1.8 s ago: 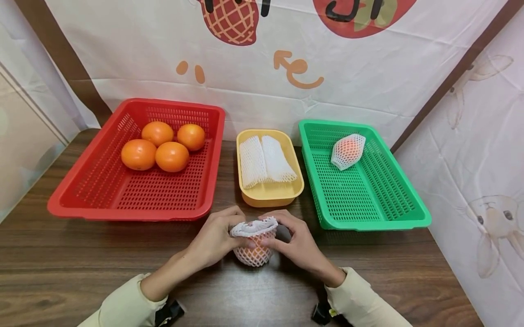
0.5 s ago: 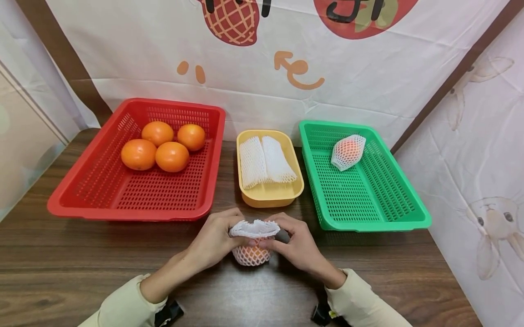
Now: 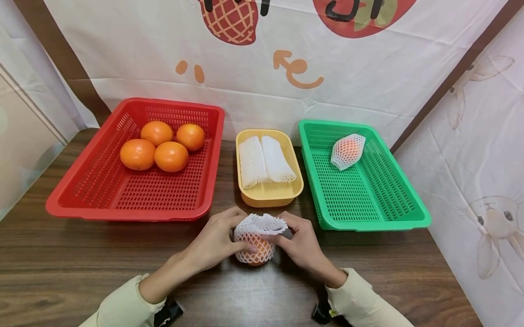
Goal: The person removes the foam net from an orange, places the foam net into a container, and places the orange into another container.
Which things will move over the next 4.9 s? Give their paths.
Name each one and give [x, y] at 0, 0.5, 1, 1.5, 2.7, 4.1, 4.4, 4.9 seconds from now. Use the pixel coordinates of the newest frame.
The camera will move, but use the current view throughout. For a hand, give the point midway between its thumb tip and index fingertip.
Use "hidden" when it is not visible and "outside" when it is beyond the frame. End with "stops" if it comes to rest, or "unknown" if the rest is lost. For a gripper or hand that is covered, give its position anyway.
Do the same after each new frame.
orange: [255, 248] [253, 248] [254, 248] [253, 249] [253, 249] [256, 246] [258, 246] [214, 203]
white foam net sleeve: [256, 237] [254, 235] [256, 234] [255, 232] [257, 227] [278, 193] [280, 173] [269, 157]
left hand: [248, 238] [244, 237] [247, 239] [245, 239] [246, 239] [250, 243] [252, 240] [206, 200]
right hand: [254, 233] [249, 234] [253, 232] [250, 232] [250, 231] [272, 204] [274, 181] [264, 160]

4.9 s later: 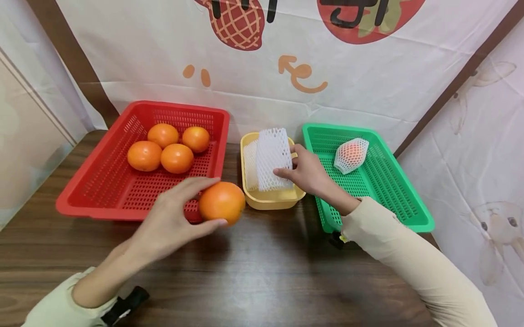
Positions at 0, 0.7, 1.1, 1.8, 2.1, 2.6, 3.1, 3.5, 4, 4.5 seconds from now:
orange: [222, 203] [147, 164] [139, 174] [139, 181] [139, 180] stops
white foam net sleeve: [274, 160] [262, 157] [258, 161] stops
left hand: [213, 201] [137, 159] [129, 168] [129, 175] [128, 174] [132, 165] [183, 164] [214, 172] [226, 177] [228, 179]
right hand: [268, 162] [255, 156] [252, 157] [254, 159] [253, 158] [265, 141] [308, 129] [334, 133] [344, 143] [344, 150]

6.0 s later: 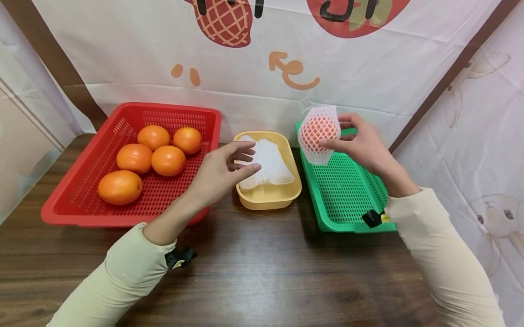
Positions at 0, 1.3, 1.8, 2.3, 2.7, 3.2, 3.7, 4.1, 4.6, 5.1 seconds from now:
orange: [319, 134] [255, 223] [254, 235] [254, 241] [256, 243] [255, 247] [253, 252] [257, 252] [248, 259] [258, 253]
white foam net sleeve: [319, 135] [255, 225] [254, 235] [254, 240] [257, 241] [255, 243] [253, 248] [258, 248] [249, 253] [259, 247]
left hand: [248, 156] [239, 212] [243, 226] [243, 233] [248, 230] [247, 236] [246, 233] [249, 235] [243, 232] [250, 235]
right hand: [318, 131] [255, 221] [253, 232] [250, 231] [255, 228] [252, 229] [254, 233] [258, 228] [246, 238] [257, 228]

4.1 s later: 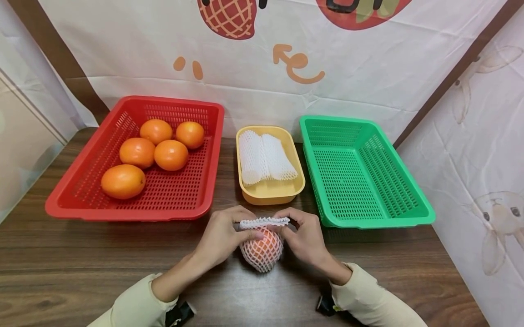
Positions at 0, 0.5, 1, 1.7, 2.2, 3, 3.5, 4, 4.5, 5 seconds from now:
orange: [262, 248] [252, 254] [262, 248] [255, 249] [255, 250] [263, 247] [254, 247] [266, 248] [258, 244] [261, 244]
left hand: [252, 230] [247, 228] [254, 231] [243, 225] [245, 225] [249, 227] [235, 221] [256, 232] [237, 221] [251, 225]
right hand: [262, 224] [249, 234] [260, 224] [252, 225] [253, 230] [261, 222] [252, 226] [262, 224] [253, 222] [263, 224]

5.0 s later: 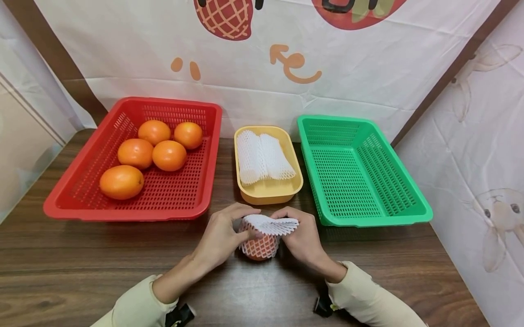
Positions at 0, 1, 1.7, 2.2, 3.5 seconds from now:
white foam net sleeve: [264, 234] [264, 231] [259, 231] [265, 229] [264, 214]
left hand: [249, 224] [252, 229] [237, 225] [251, 232] [246, 227]
right hand: [262, 224] [262, 222] [251, 226] [259, 225] [256, 218]

